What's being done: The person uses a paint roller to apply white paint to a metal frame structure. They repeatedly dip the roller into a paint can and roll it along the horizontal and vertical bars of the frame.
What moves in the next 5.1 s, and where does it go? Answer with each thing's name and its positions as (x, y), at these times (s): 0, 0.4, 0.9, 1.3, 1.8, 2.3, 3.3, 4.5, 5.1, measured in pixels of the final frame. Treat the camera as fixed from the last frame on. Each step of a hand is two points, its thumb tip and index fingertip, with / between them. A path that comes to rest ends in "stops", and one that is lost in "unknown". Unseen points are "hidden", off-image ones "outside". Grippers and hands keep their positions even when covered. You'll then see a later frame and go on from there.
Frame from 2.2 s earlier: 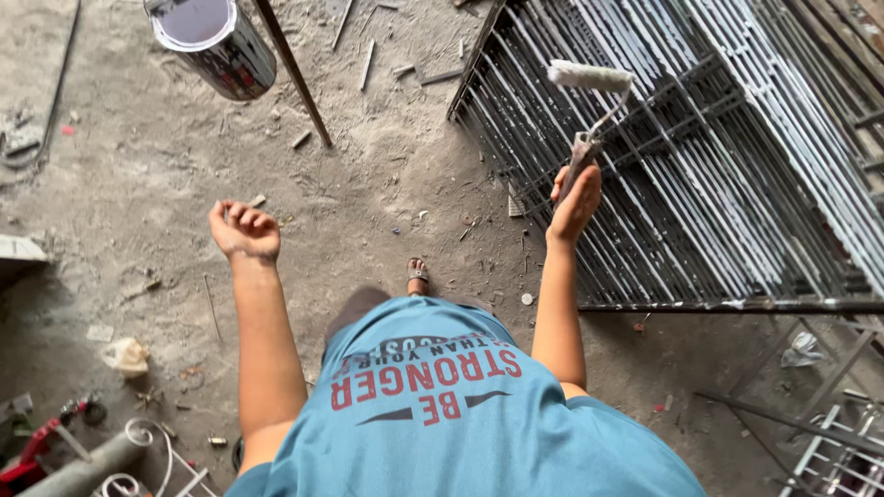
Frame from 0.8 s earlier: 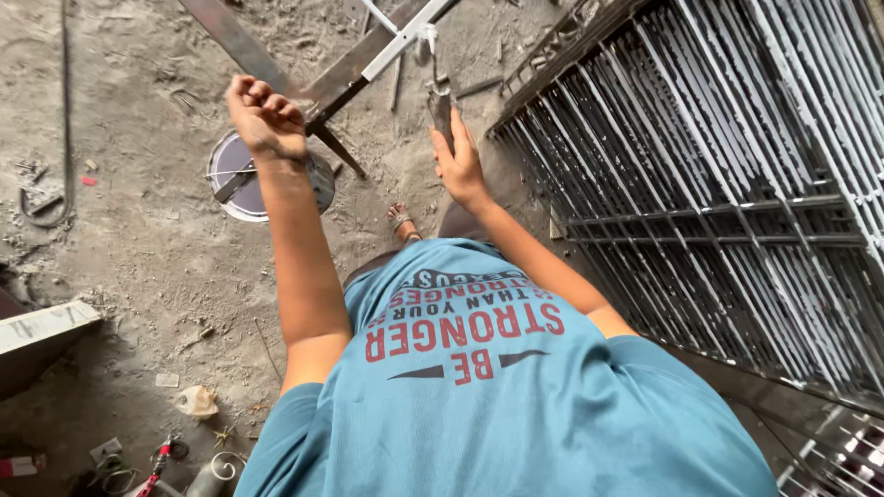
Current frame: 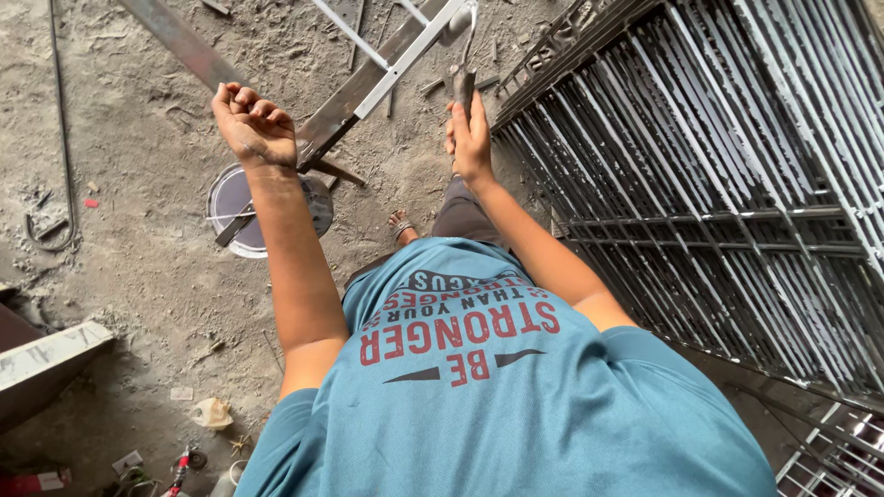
small paint roller: (464, 66) (464, 72) (524, 1) outside outside outside outside outside outside
left hand: (216, 85)/(232, 89) (250, 53)/(265, 60) (234, 66)/(249, 70) (228, 42)/(243, 46) (244, 5)/(262, 11) outside outside outside outside
right hand: (456, 106)/(453, 92) (458, 116)/(457, 99) (512, 49)/(515, 26) (539, 15)/outside outside (533, 18)/outside outside outside outside

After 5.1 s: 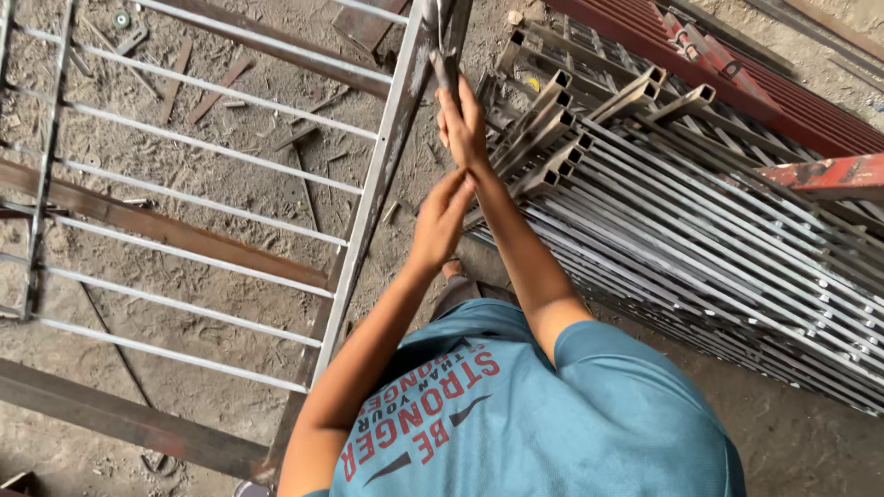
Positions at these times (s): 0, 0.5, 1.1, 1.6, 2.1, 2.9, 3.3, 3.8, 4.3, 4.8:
small paint roller: (442, 52) (440, 51) (438, 49) hidden hidden (411, 171) (384, 290) outside outside outside
left hand: (470, 186)/(464, 163) (467, 172)/(470, 144) (444, 175)/(461, 164) (436, 195)/(453, 183) (398, 176)/(415, 164) (283, 257)/(288, 236) outside outside outside outside
right hand: (444, 87)/(446, 61) outside (438, 92)/(435, 73) outside outside (418, 210)/(418, 179) (404, 326)/(397, 292) outside/(356, 491) outside outside

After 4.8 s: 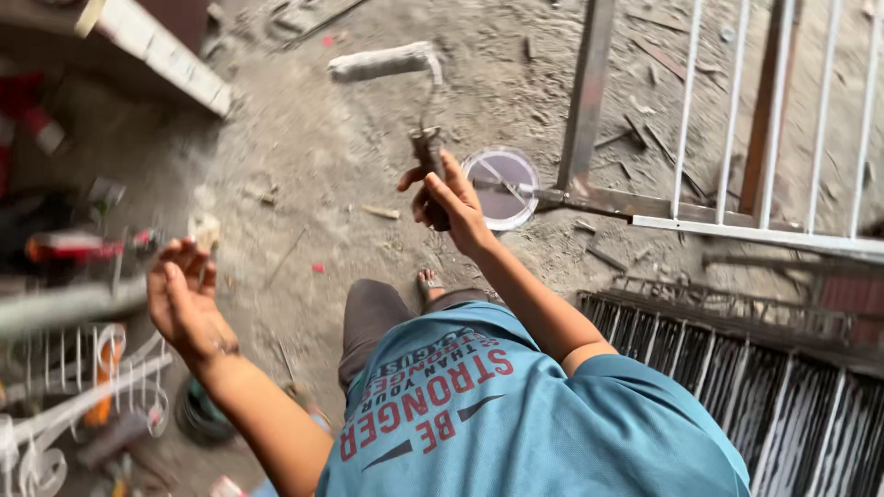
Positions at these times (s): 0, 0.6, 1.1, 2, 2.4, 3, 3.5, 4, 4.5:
small paint roller: (424, 124) outside outside outside outside outside outside outside outside
left hand: (171, 268)/(175, 248) outside outside outside outside outside outside outside outside
right hand: (436, 178)/(424, 150) outside outside outside outside outside outside outside outside

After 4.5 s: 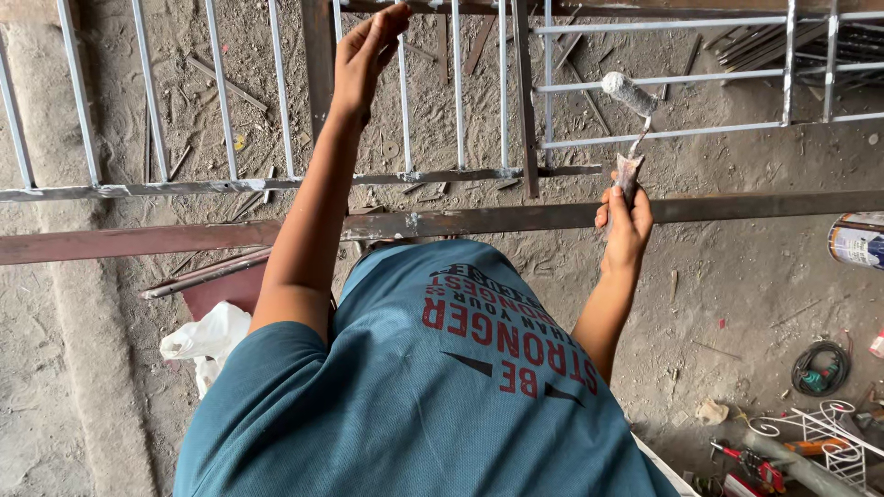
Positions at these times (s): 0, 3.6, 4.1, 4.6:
small paint roller: (634, 149) (564, 210) (569, 165) (574, 117)
right hand: (617, 189)/(614, 177) (557, 234)/(581, 207) (560, 50)/(578, 26) (571, 148)/(593, 108)

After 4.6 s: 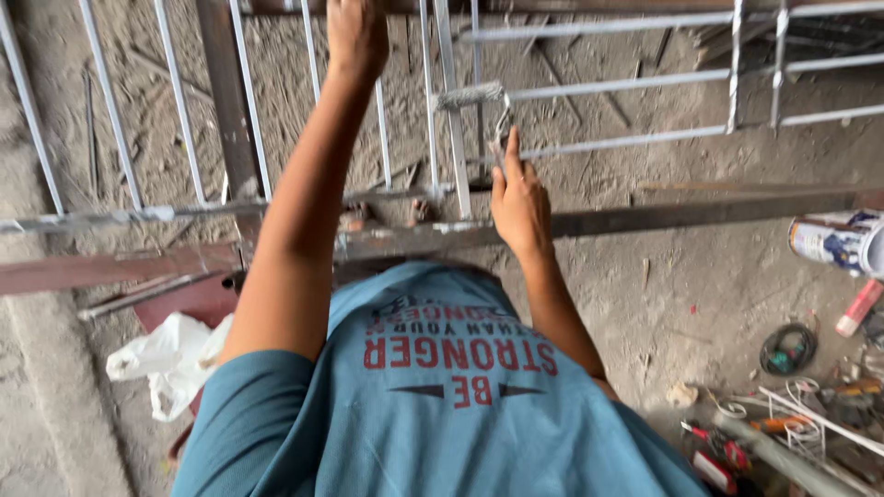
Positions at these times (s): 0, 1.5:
small paint roller: (499, 134) outside
left hand: (365, 18)/outside outside
right hand: (497, 166)/(517, 124) outside

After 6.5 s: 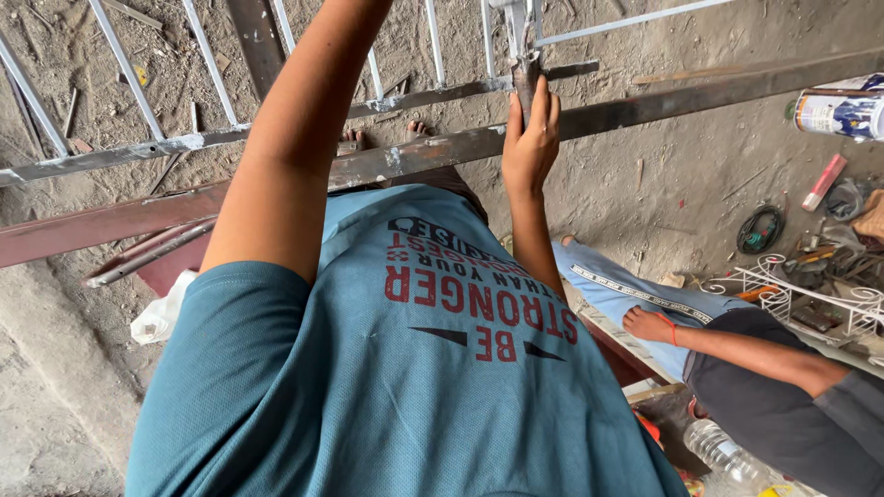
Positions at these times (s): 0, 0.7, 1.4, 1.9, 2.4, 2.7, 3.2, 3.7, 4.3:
small paint roller: (525, 52) (519, 6) (687, 84) (810, 64) outside outside (514, 32) (528, 46) (545, 65)
left hand: (426, 10)/(417, 0) outside outside outside (456, 27)/(445, 37) (497, 69)/(489, 68) (513, 99)/(504, 92) (529, 114)/(517, 102) (530, 133)/(512, 121)
right hand: (515, 99)/(542, 79) (516, 51)/(545, 28) (662, 123)/(641, 106) (764, 78)/(743, 94) (746, 21)/(743, 1) (568, 16)/(563, 2) (508, 77)/(512, 60) (512, 88)/(532, 73) (526, 113)/(538, 87)

